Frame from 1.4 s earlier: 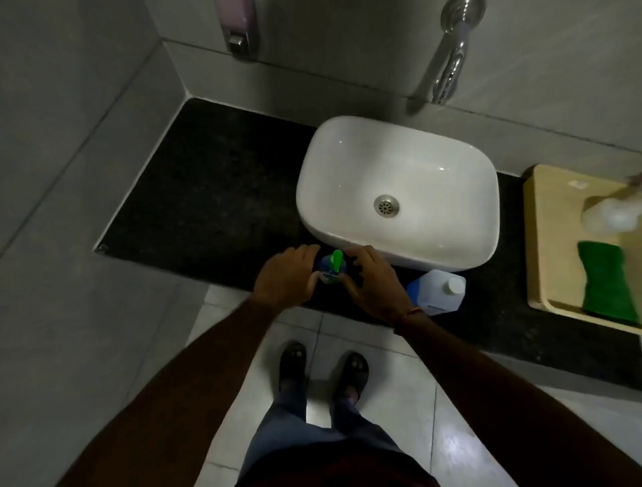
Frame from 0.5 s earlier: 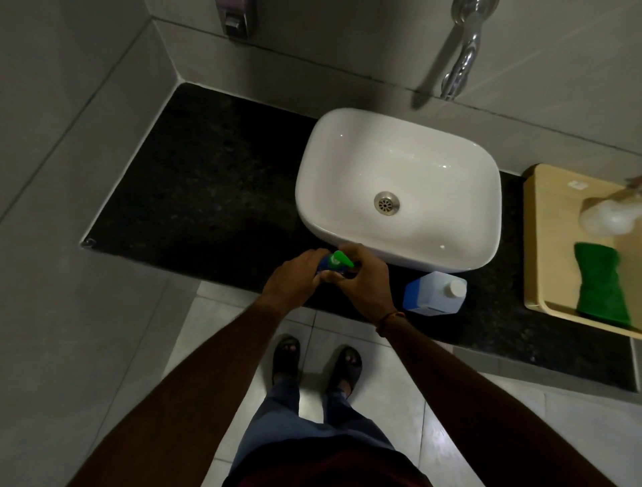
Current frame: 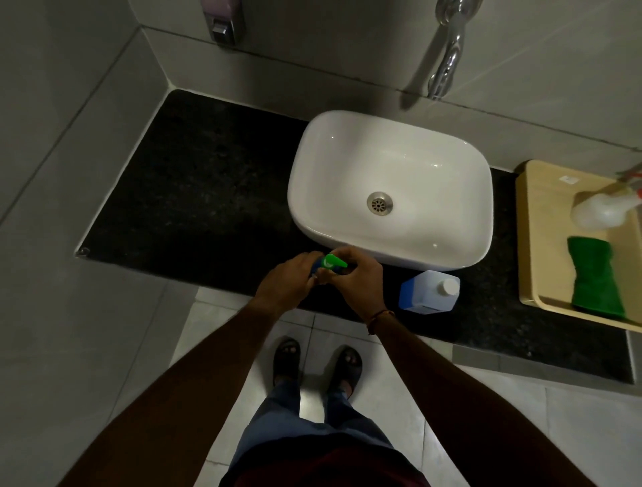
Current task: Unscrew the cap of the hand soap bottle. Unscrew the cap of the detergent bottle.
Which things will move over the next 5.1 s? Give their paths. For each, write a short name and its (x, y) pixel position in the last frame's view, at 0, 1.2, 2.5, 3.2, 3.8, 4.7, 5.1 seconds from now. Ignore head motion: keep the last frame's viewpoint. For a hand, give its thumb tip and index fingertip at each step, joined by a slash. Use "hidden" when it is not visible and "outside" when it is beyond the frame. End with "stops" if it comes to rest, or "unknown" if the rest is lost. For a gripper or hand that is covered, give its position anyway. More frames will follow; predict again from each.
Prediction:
green pump cap with tube: (332, 262) (334, 261) (359, 214) (344, 274) stops
translucent rectangular detergent bottle: (429, 293) (429, 293) (429, 293) (429, 293) (429, 293) (452, 294) (455, 295)
left hand: (323, 273)/(321, 256) (326, 275)/(324, 256) (326, 280)/(325, 258) (324, 281)/(321, 257) (311, 294)/(298, 277) (445, 296)/(441, 265) (451, 300)/(450, 273)
right hand: (321, 272)/(331, 257) (322, 273)/(330, 254) (353, 230)/(368, 204) (339, 274)/(343, 271) (347, 294)/(353, 271) (421, 309)/(440, 273) (423, 308)/(441, 275)

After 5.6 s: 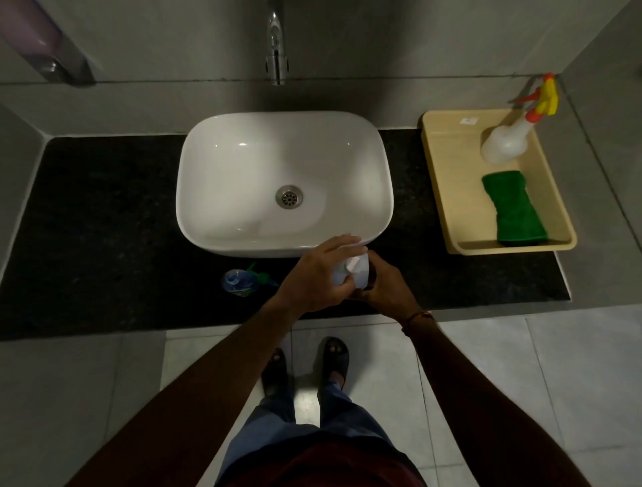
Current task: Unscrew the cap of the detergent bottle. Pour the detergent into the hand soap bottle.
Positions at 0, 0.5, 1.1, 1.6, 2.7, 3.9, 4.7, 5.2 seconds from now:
small blue hand soap bottle: (240, 283) (240, 283) (240, 283) (240, 283) (240, 283) (240, 283) (233, 284) (255, 235)
translucent rectangular detergent bottle: (353, 272) (358, 275) (353, 274) (357, 275) (349, 272) (336, 271) (329, 268) (304, 213)
small white screw cap: (354, 264) (354, 267) (352, 265) (354, 267) (306, 284) (306, 277) stops
left hand: (355, 277)/(362, 249) (355, 276)/(365, 256) (354, 278)/(365, 249) (350, 276)/(367, 254) (310, 291)/(307, 280) (244, 310)/(227, 295) (245, 299)/(232, 279) (261, 253)/(248, 227)
right hand: (340, 290)/(350, 253) (342, 291)/(351, 254) (339, 290)/(348, 251) (340, 293)/(349, 253) (341, 292)/(351, 255) (337, 291)/(349, 254) (328, 288)/(345, 256) (315, 236)/(330, 183)

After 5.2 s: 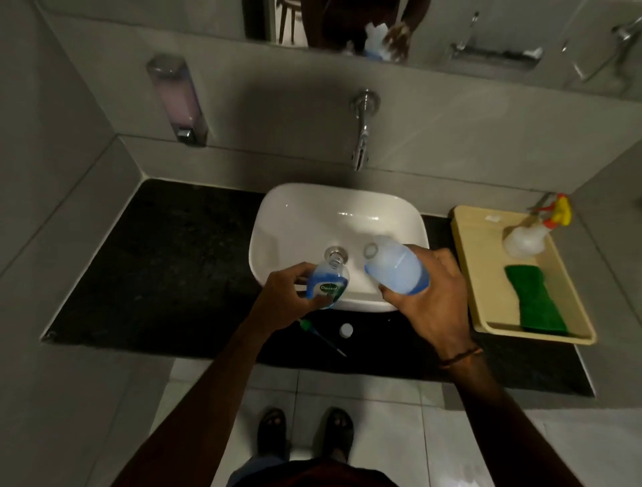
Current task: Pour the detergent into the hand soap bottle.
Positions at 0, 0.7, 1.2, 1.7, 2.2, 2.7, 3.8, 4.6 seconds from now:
translucent rectangular detergent bottle: (395, 267) (377, 261) (371, 261) stops
right hand: (384, 289)/(404, 249) (374, 285)/(387, 237) (371, 283)/(381, 238) stops

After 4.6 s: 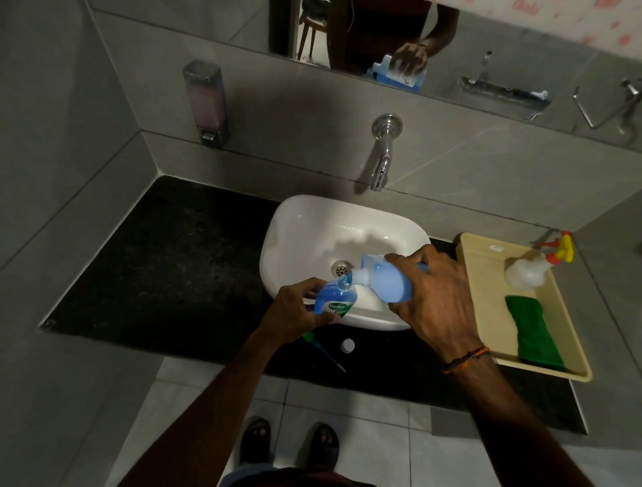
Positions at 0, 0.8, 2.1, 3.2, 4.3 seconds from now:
right hand: (387, 301)/(395, 259) (386, 304)/(392, 260) (389, 307)/(394, 263) (387, 308)/(390, 264) (378, 313)/(387, 267)

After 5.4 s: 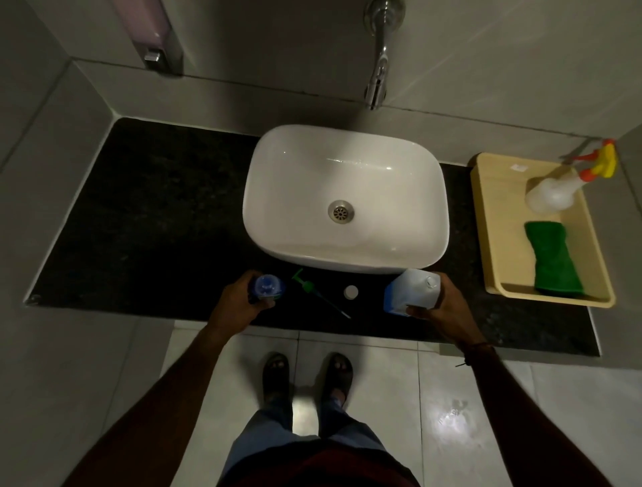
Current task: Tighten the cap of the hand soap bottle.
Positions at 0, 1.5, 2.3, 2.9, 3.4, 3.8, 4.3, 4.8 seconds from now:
green pump cap with tube: (307, 286) (297, 261) (264, 268) (270, 275) (271, 277) (270, 281) (265, 282) (270, 277)
right hand: (407, 312)/(422, 279) (290, 274)/(296, 257) (264, 282)/(262, 266) (266, 292)/(266, 274) (267, 292)/(269, 272) (261, 293)/(270, 277) (261, 289)/(262, 266) (264, 293)/(270, 273)

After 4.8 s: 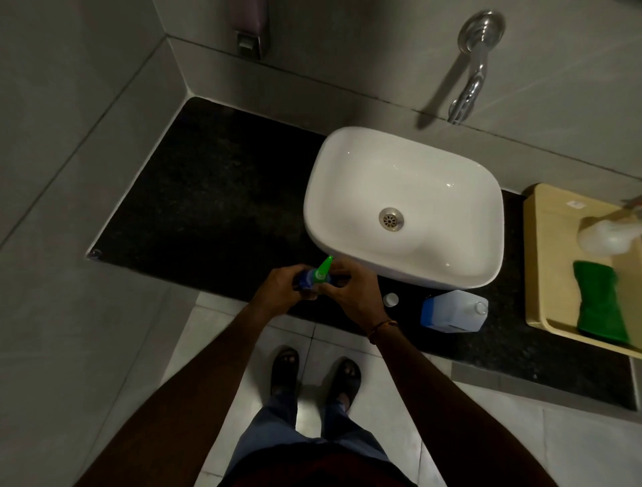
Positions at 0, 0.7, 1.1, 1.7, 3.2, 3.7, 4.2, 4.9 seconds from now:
right hand: (316, 285)/(323, 267) (312, 286)/(320, 265) (311, 287)/(321, 262) (313, 284)/(317, 265) (323, 279)/(309, 268) (326, 275)/(308, 254) (318, 278)/(317, 265) (324, 300)/(328, 271)

